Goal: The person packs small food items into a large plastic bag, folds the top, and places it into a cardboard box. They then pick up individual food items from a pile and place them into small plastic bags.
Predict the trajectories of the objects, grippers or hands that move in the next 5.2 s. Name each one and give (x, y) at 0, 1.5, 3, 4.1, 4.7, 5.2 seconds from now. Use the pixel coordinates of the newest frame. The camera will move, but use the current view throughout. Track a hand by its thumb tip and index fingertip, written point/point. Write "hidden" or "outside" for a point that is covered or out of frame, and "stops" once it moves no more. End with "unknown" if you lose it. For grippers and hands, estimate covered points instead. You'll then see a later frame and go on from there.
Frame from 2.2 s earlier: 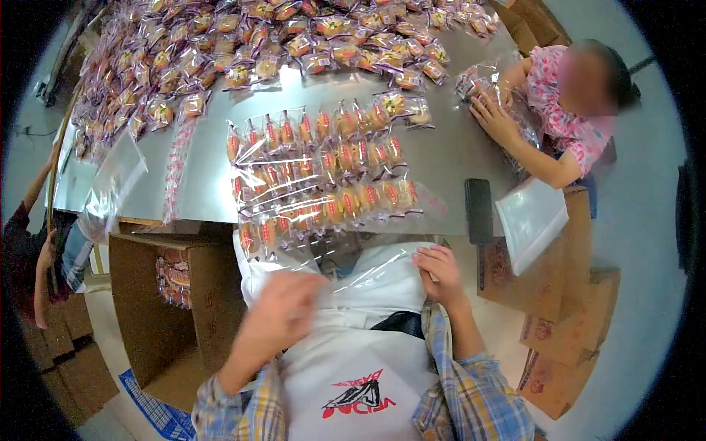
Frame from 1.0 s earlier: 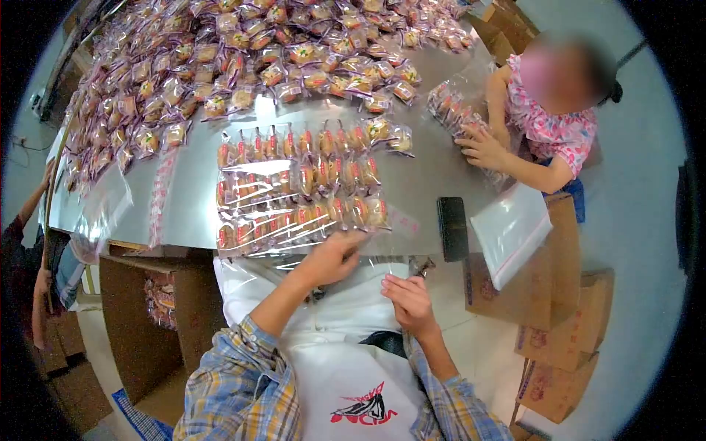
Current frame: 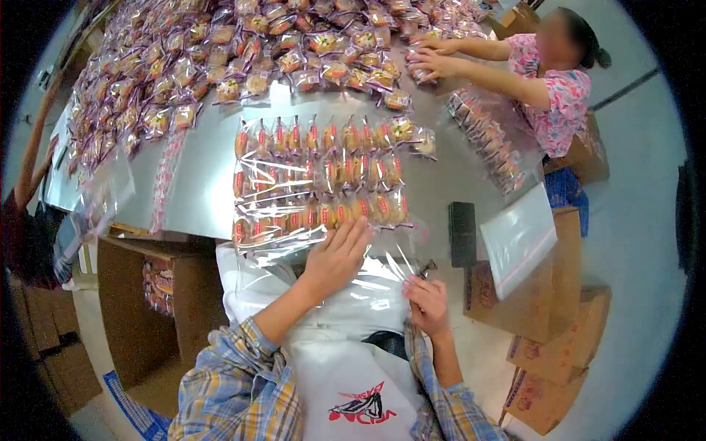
large clear bag filled with rows of wrapped cakes: (320, 185) (314, 181) (302, 168) (295, 167) (299, 173) (294, 169)
left hand: (357, 253)/(367, 227) (252, 259)/(240, 232) (250, 257)/(239, 226) (206, 280)/(214, 259) (223, 285)/(226, 281) (208, 232)/(210, 238)
right hand: (414, 296)/(405, 292) (353, 238)/(345, 221) (289, 216)/(271, 193) (398, 270)/(375, 261) (431, 252)/(424, 243) (412, 206)/(413, 203)

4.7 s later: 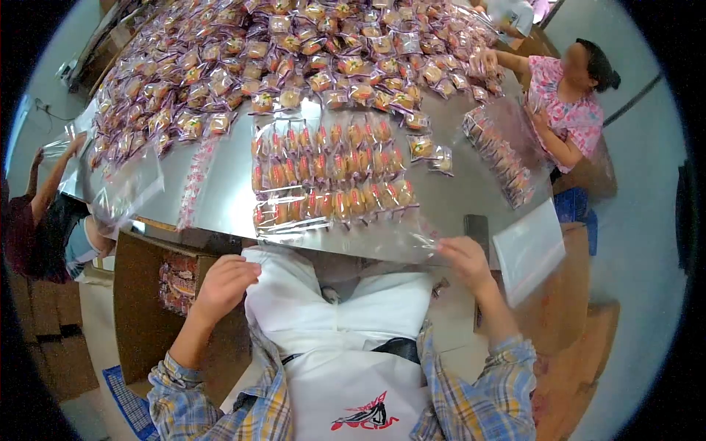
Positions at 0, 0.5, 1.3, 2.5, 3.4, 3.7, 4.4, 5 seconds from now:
large clear bag filled with rows of wrapped cakes: (333, 179) (328, 175) (327, 179) (321, 184) (321, 186) (322, 185) (323, 181) (321, 177)
left hand: (254, 278)/(258, 272) (244, 227)/(244, 233) (239, 181)/(238, 193) (244, 188)/(243, 192) (245, 191)/(236, 196) (244, 193)/(240, 198) (296, 172)/(246, 177) (287, 172)/(251, 179)
right hand: (447, 256)/(441, 247) (430, 214)/(432, 212) (402, 171)/(406, 174) (394, 179)/(394, 187) (396, 186)/(396, 190) (393, 184)/(397, 187) (339, 172)/(378, 189) (373, 172)/(387, 174)

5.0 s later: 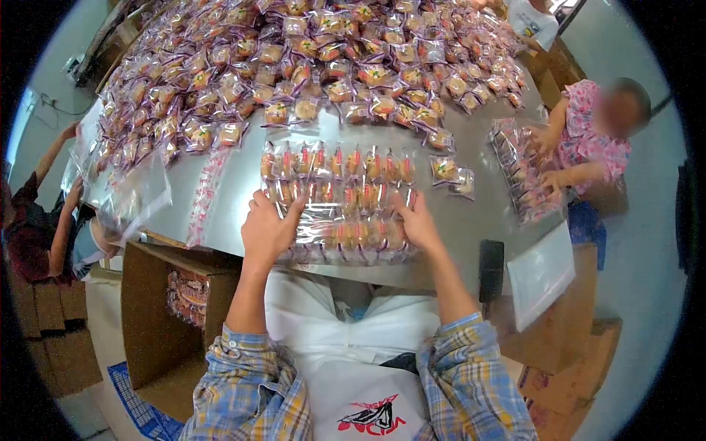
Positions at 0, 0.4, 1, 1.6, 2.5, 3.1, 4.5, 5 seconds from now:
large clear bag filled with rows of wrapped cakes: (339, 202) (343, 206) (317, 251) (252, 270) (140, 372) (150, 351) (185, 300) (185, 293)
left hand: (303, 200)/(264, 203) (275, 205)/(259, 194) (235, 286)/(243, 267) (238, 309)/(252, 289) (106, 376)/(110, 360) (102, 310)/(118, 325) (194, 322)/(200, 323) (180, 312)/(184, 320)
right hand: (394, 197)/(406, 196) (400, 211)/(436, 199) (386, 268)/(389, 248) (343, 300)/(336, 264) (323, 255)/(322, 243) (360, 237)/(356, 233) (353, 235)/(350, 232) (354, 244)/(352, 235)

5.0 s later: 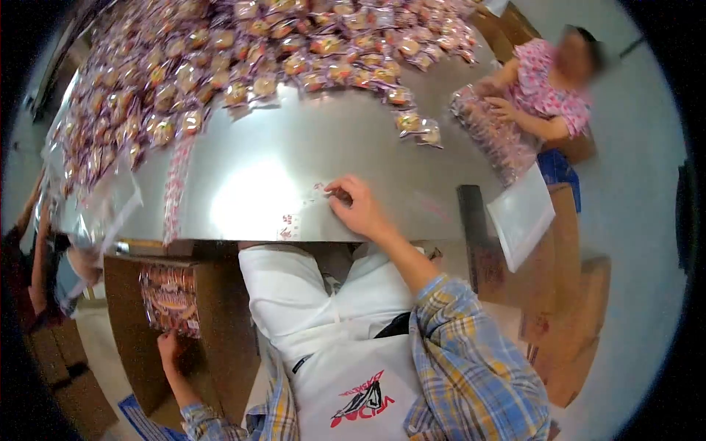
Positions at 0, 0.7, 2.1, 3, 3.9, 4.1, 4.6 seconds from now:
clear plastic bag with printed logo: hidden (107, 204) (110, 183) (87, 161) (173, 148) (253, 78) (350, 179)
stack of clear printed plastic bags: (108, 209) (108, 217) (138, 211) (134, 223) (138, 215) (133, 217) (140, 202)
left hand: (170, 321)/(176, 329) (147, 201)/(141, 196) (61, 96)/(58, 97) unknown
right hand: (333, 203)/(329, 194) (356, 207)/(351, 203) (352, 211)/(346, 202) (163, 231)/(157, 204) (218, 71)/(225, 73) (351, 3)/(355, 7) (396, 140)/(409, 121)

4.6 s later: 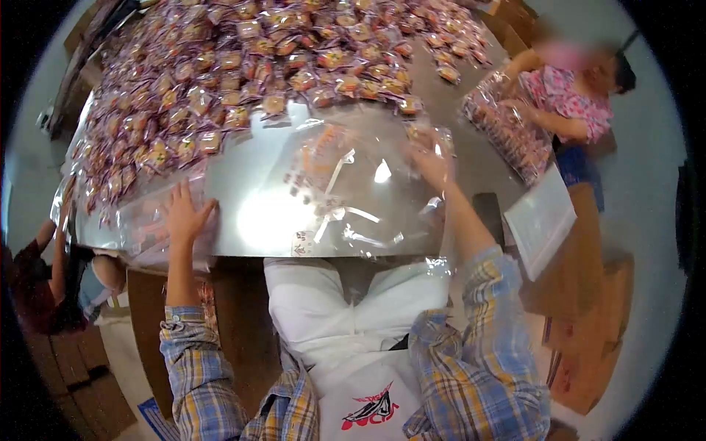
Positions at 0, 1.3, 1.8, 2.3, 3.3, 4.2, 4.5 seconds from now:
clear plastic bag with printed logo: (364, 193) (341, 187) (332, 200) (334, 203) (364, 222) (327, 217) (307, 199)
left hand: (210, 199)/(187, 179) (239, 144)/(266, 139) (248, 217)/(240, 205) (313, 214)/(295, 188) (291, 243)/(293, 201) (387, 268)/(361, 219) (361, 227)/(354, 201)
right hand: (408, 151)/(421, 131) (380, 55)/(395, 29) (358, 238)/(355, 208) (354, 224)/(352, 196) (402, 216)/(384, 209) (405, 236)/(387, 212) (399, 213)/(381, 191)

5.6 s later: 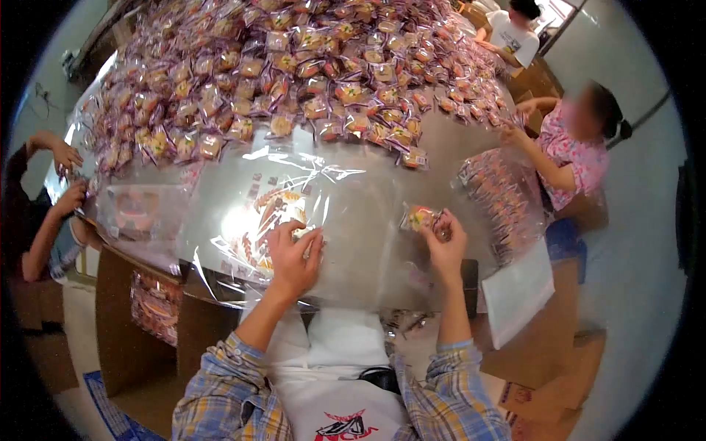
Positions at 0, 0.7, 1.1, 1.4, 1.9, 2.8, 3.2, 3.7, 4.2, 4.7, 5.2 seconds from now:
clear plastic bag with printed logo: (287, 226) (346, 269) (370, 262) (364, 256) (358, 263) (338, 276) (334, 274) (325, 274) (314, 277) (325, 280) (332, 268)
small cake in purple-edged wrapper: (419, 218) (309, 284) (332, 300) (314, 274) (306, 275) (284, 282) (288, 288) (271, 266) (260, 257) (284, 243) (259, 252)
small cake in purple-edged wrapper: (442, 227) (363, 259) (364, 284) (350, 256) (345, 261) (310, 281) stops
left hand: (317, 239)/(316, 231) (388, 342)/(406, 324) (340, 344)/(332, 296) (332, 331)/(333, 299) (327, 323)/(328, 312) (318, 321)/(314, 307) (313, 323)/(310, 308) (320, 328)/(320, 313) (323, 338)/(327, 323) (310, 355)/(312, 333) (279, 244)/(270, 232)
right hand: (422, 228)/(437, 220) (354, 277)/(358, 249) (358, 290)/(365, 262) (348, 255)/(361, 232) (347, 278)/(347, 256) (310, 294)/(317, 263) (315, 299)/(315, 273) (290, 262)/(290, 235) (292, 247)/(294, 225) (294, 241)/(317, 222) (283, 265)/(292, 236)

